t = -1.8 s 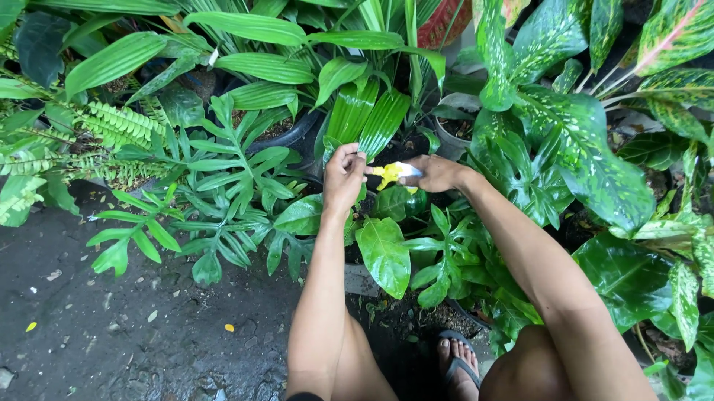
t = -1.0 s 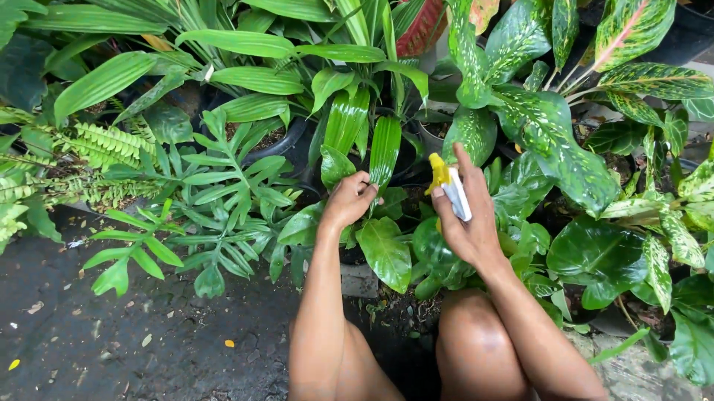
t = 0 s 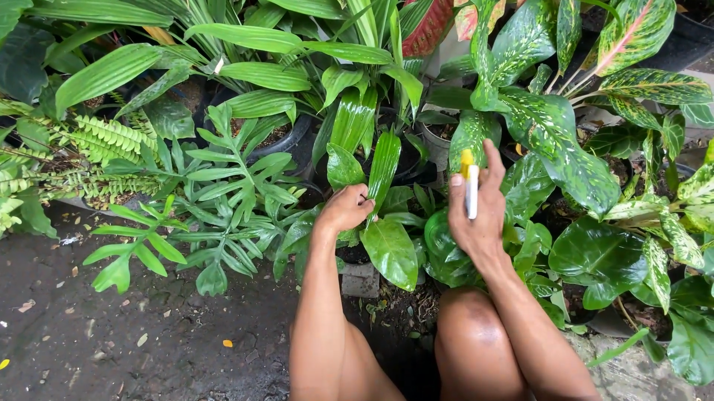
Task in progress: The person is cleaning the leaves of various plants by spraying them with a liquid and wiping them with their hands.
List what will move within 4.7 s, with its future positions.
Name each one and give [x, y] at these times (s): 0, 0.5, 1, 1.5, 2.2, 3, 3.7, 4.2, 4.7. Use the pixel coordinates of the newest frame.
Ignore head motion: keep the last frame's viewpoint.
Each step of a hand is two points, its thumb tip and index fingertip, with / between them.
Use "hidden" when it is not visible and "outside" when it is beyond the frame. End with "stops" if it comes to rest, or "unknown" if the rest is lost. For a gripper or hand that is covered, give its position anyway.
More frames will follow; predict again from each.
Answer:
green spray bottle with yellow and white nozzle: [460, 217] [456, 219] [454, 215] [421, 180] [407, 197] stops
glossy ribbed green leaf: hidden hidden hidden hidden hidden hidden [418, 127] [399, 135] [398, 143]
narrow ribbed green leaf: [384, 166] [383, 166] [382, 163] [384, 139] [385, 137] [394, 134] stops
left hand: [371, 207]/[367, 212] [372, 207]/[366, 213] [371, 205]/[368, 210] [360, 176]/[359, 169] [364, 173]/[355, 151] [385, 178]/[388, 174] [427, 137]/[399, 127] [396, 140]/[396, 143] [396, 157]/[386, 148]
right hand: [456, 177]/[481, 145] [447, 182]/[470, 152] [436, 185]/[468, 148] [400, 181]/[419, 141] [416, 195]/[414, 167] [452, 110]/[460, 108] [414, 125]/[421, 122] [406, 118]/[411, 123] [395, 119]/[397, 123]

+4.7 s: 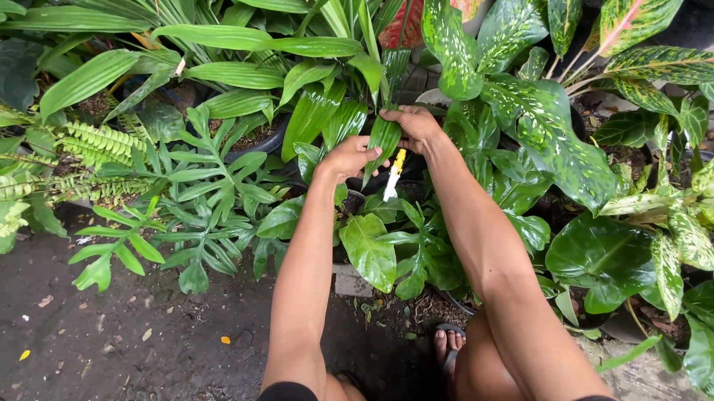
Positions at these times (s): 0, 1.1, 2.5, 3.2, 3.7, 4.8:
glossy ribbed green leaf: [384, 136] [384, 138] [382, 134] [379, 116] [395, 103] [391, 100]
left hand: [380, 150]/[372, 142] [381, 154]/[369, 147] [376, 158]/[363, 133] [373, 129]/[375, 125] [377, 128]/[376, 134] [366, 127]/[368, 135]
right hand: [380, 110]/[384, 115] [391, 106]/[391, 114] [384, 101]/[387, 117] [366, 142]/[371, 132] [386, 103]/[392, 113] [387, 105]/[383, 111]

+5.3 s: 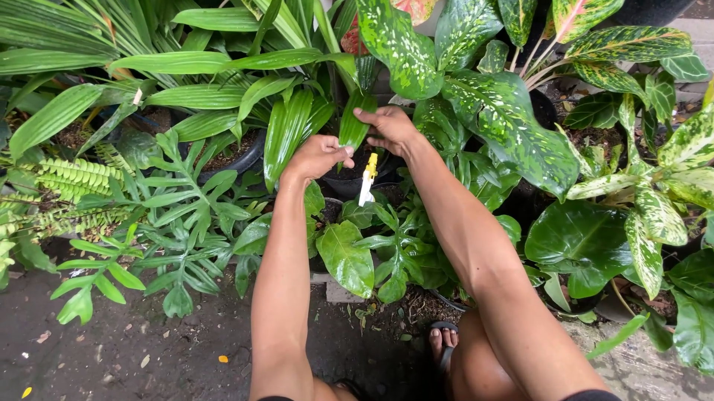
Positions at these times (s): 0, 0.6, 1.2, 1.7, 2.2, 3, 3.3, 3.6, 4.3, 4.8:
right hand: [355, 111]/[359, 119] [355, 114]/[355, 127] [351, 123]/[357, 126] [347, 125]/[350, 133] [357, 113]/[354, 137] [345, 119]/[352, 119] [346, 104]/[353, 112] [352, 94]/[349, 107] [357, 117]/[359, 116] [355, 100]/[354, 113]

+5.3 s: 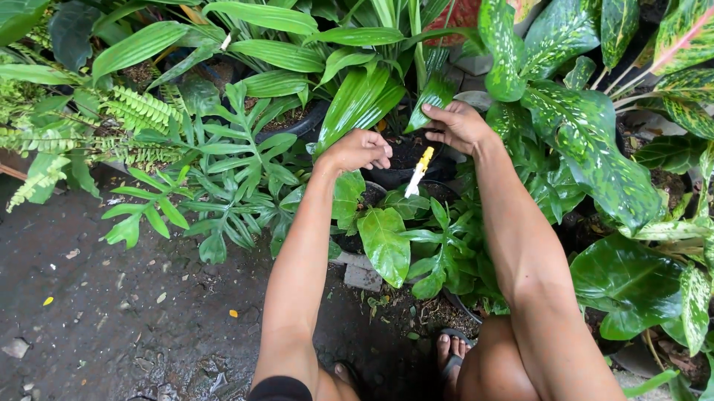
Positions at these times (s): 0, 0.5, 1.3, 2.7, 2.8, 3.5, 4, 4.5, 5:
glossy ribbed green leaf: [430, 102] [422, 105] [417, 101] [412, 127] [411, 127] [416, 129] [417, 130] [411, 125] [414, 110]
left hand: [389, 150]/[390, 154] [407, 137]/[408, 140] [405, 135]/[403, 138] [408, 143]/[405, 143] [408, 143]/[400, 139] [408, 147]/[399, 140] [409, 147]/[402, 142] [403, 149]/[400, 148] [403, 140]/[398, 137]
right hand: [422, 108]/[423, 112] [415, 104]/[416, 114] [408, 113]/[410, 125] [421, 99]/[419, 112] [428, 94]/[421, 112] [426, 87]/[420, 107] [424, 82]/[418, 105] [421, 88]/[416, 107] [404, 122]/[406, 123]

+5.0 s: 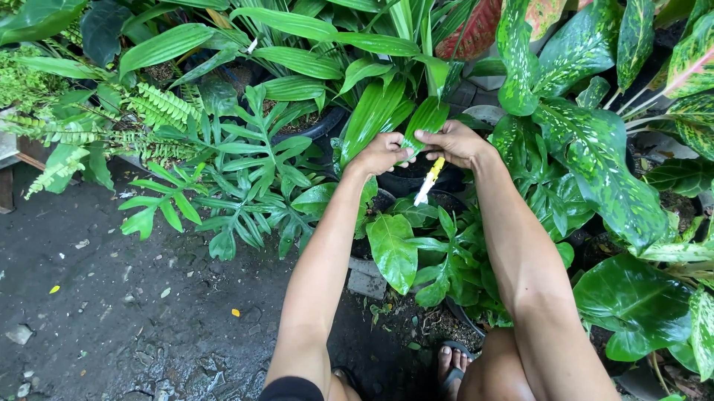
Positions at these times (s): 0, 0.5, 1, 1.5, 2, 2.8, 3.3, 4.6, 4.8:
glossy ribbed green leaf: [426, 121] [422, 125] [428, 134] [426, 136] [426, 122] [424, 129] [430, 118] [434, 120] [440, 118]
left hand: [414, 150]/[409, 147] [408, 155]/[404, 152] [408, 171]/[406, 171] [407, 173]/[407, 173] [408, 148]/[408, 157] [408, 155]/[403, 164] [414, 149]/[413, 156] [414, 155]/[418, 157] [411, 163]/[415, 162]
right hand: [416, 133]/[418, 133] [432, 104]/[431, 113] [448, 99]/[441, 116] [434, 103]/[436, 114] [417, 128]/[421, 128] [442, 99]/[435, 114] [411, 136]/[414, 131] [451, 87]/[441, 104] [455, 90]/[445, 105]

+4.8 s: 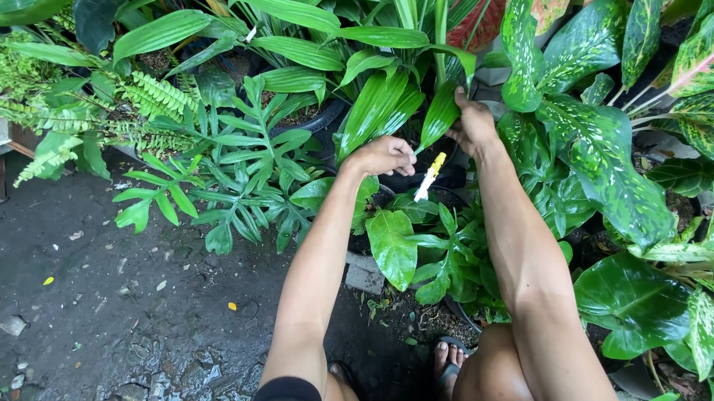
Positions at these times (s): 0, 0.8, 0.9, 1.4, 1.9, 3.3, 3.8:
glossy ribbed green leaf: [440, 115] [426, 115] [426, 113] [425, 113] [425, 119] [420, 107] [420, 107]
left hand: [410, 160]/[414, 159] [414, 138]/[408, 142] [416, 136]/[409, 140] [416, 136]/[411, 142] [409, 144]/[405, 140] [389, 142]/[390, 134] [373, 137]/[374, 142]
right hand: [456, 86]/[445, 101] [419, 124]/[420, 127] [415, 135]/[416, 134] [433, 106]/[428, 118] [448, 97]/[449, 109] [447, 122]/[447, 124] [429, 153]/[440, 161]

